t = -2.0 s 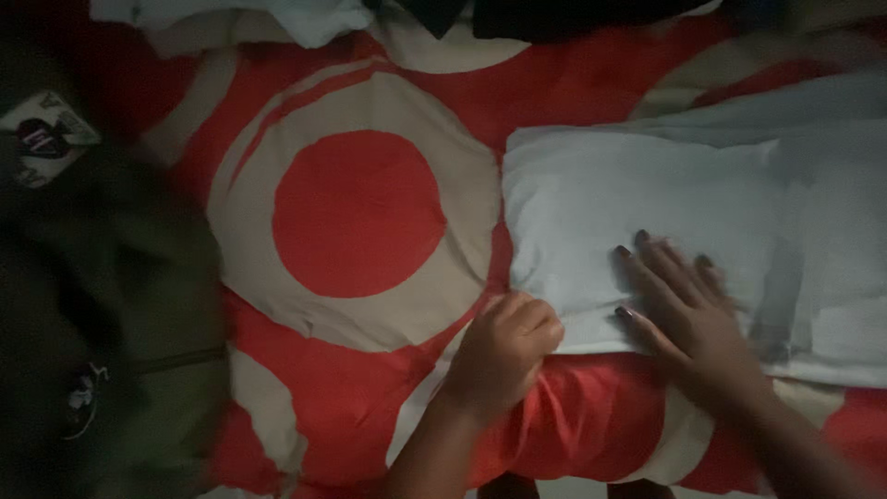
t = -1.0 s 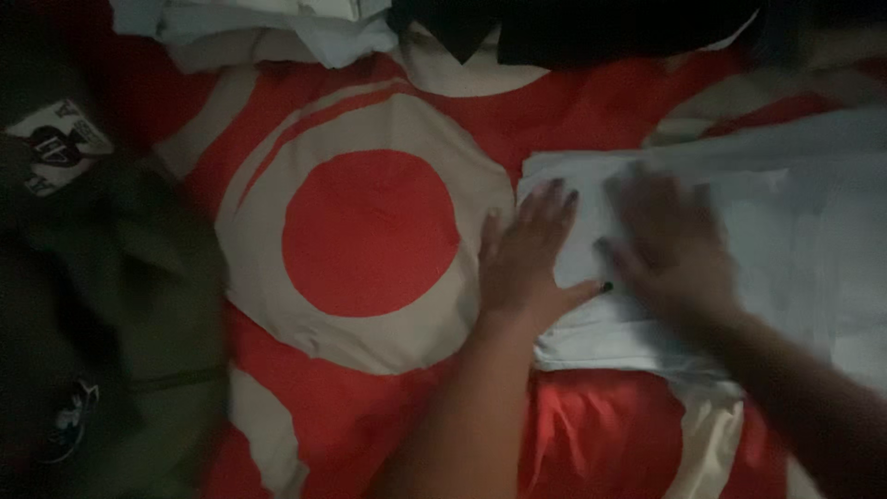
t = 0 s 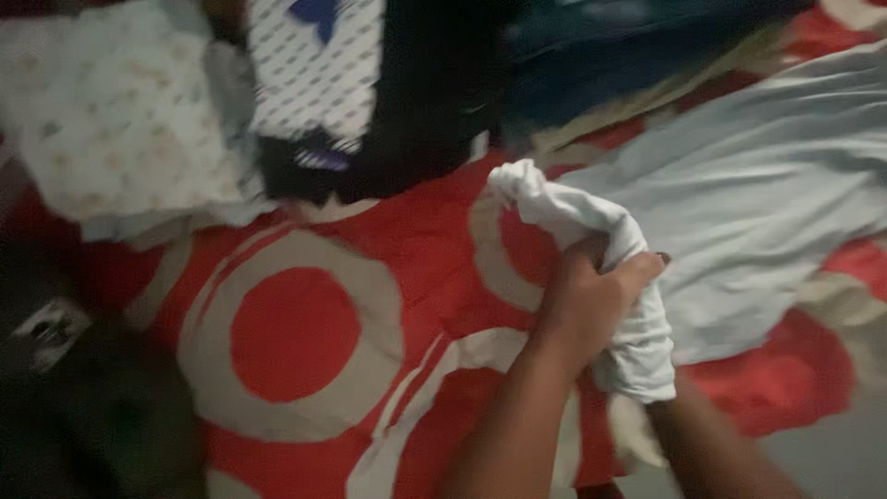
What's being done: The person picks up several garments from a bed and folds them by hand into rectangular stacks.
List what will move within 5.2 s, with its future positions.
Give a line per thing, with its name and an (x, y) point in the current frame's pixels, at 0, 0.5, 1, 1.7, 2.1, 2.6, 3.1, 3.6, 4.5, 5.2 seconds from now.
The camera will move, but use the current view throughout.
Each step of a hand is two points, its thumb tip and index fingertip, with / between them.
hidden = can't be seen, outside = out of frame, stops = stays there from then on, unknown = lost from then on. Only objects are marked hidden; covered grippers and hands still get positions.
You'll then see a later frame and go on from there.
light gray pants: (700, 236) (855, 194) (864, 175) (835, 195) (825, 200) (841, 190) (865, 180) (879, 171) (872, 186) (872, 164)
left hand: (656, 258)/(655, 255) outside/(877, 238) outside (786, 321)/(828, 238) (746, 367)/(771, 286) (782, 360)/(770, 306) (772, 309)/(782, 282) (740, 314)/(764, 289) (777, 334)/(768, 327) (792, 172)/(749, 106)
right hand: (600, 252)/(614, 229) (808, 229)/(824, 228) outside outside outside outside outside outside outside outside

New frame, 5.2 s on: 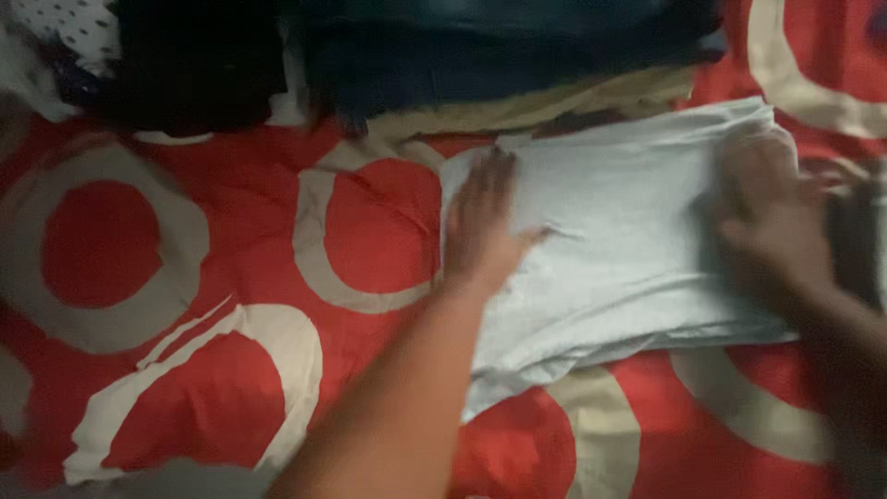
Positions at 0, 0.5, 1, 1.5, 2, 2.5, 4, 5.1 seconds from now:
light gray pants: (617, 249) (649, 233) (648, 234) (632, 230) (628, 226) (609, 240) (604, 232) (616, 231)
left hand: (547, 236)/(517, 158) (541, 145)/(542, 139) (534, 150)/(521, 146) (479, 133)/(470, 126) (578, 252)/(569, 172) (556, 256)/(530, 187) (467, 273)/(482, 258) (494, 306)/(484, 306)
right hand: (706, 208)/(737, 147) (742, 139)/(753, 112) (756, 103)/(752, 103) (721, 111)/(741, 100) (596, 240)/(599, 191) (576, 247)/(601, 184) (628, 308)/(635, 297) (736, 305)/(747, 297)

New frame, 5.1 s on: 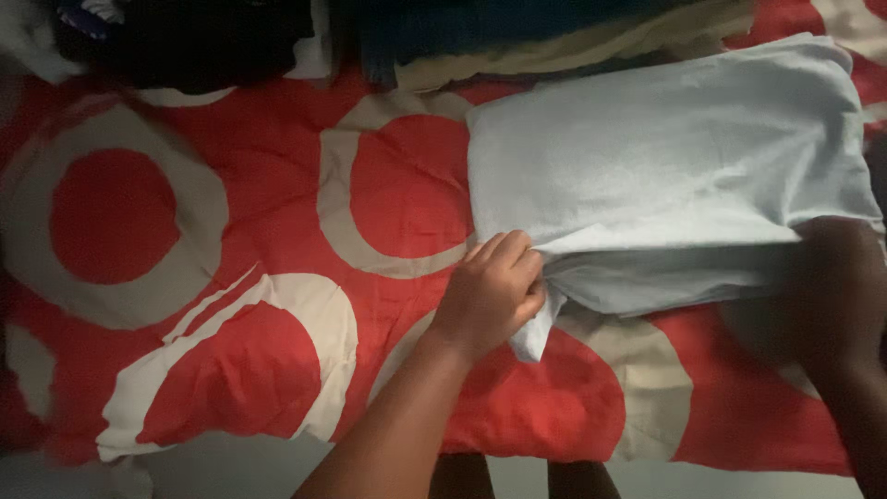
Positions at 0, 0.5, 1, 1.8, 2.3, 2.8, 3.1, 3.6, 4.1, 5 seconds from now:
light gray pants: (668, 187) (659, 184) (644, 184) (640, 178) (644, 180) (656, 191) (650, 187) (647, 188) (645, 185) (667, 191)
left hand: (540, 281)/(530, 281) (525, 288)/(547, 260) (497, 300)/(516, 278) (482, 305)/(532, 271) (513, 315)/(566, 253) (819, 269)/(860, 219) (844, 222)/(857, 217) (835, 208)/(845, 199) (833, 215)/(860, 197) (836, 137)/(848, 135)
right hand: (794, 260)/(806, 251) (768, 267)/(805, 258) (794, 257)/(829, 247) (817, 261)/(855, 252) (835, 259)/(872, 254) (871, 275)/(886, 279) (861, 273)/(878, 282) (860, 278)/(884, 277) (865, 269)/(881, 275) (876, 301)/(872, 318)

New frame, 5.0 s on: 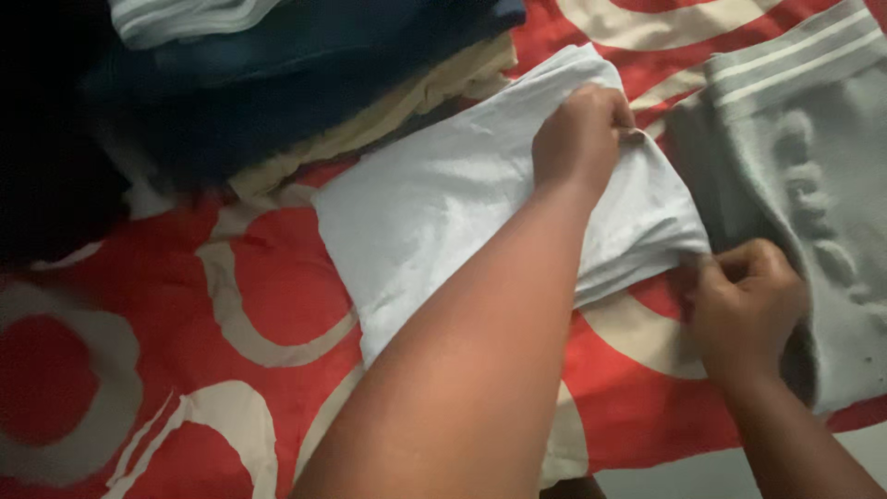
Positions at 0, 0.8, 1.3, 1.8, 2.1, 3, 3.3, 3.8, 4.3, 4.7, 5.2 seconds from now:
light gray pants: (506, 215) (501, 221) (502, 217) (498, 214) (498, 210) (479, 247) (480, 236) (491, 232) (513, 217) (549, 238) (669, 176)
left hand: (617, 129)/(623, 125) (579, 192)/(559, 161) (562, 265)/(540, 240) (547, 285)/(546, 271) (520, 305)/(516, 241) (382, 327)/(324, 308) (397, 298)/(383, 299) (385, 305)/(332, 270) (491, 198)/(430, 108) (503, 147)/(485, 155) (554, 52)/(565, 50)
right hand: (711, 260)/(713, 277) (610, 257)/(604, 275) (628, 269)/(644, 273) (660, 261)/(672, 248) (691, 255)/(696, 242) (499, 209)/(534, 139) (414, 316)/(426, 248) (553, 263)/(636, 272) (543, 259)/(538, 259) (618, 258)/(593, 226) (760, 209)/(692, 168)

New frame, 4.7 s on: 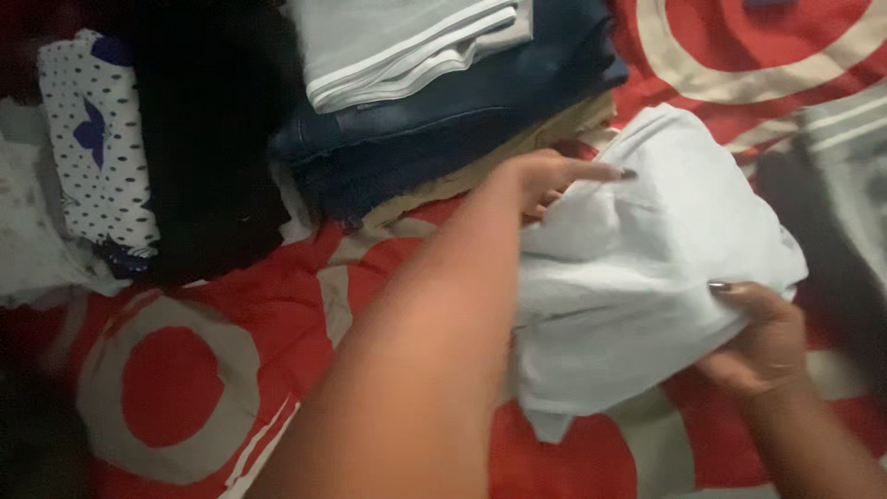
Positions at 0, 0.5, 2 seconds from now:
light gray pants: (649, 263) (788, 219) (630, 316)
left hand: (616, 180)/(587, 184) (700, 117)/(698, 110) (553, 318)/(529, 322)
right hand: (720, 287)/(692, 257) (877, 252)/(808, 213) (736, 301)/(741, 334)

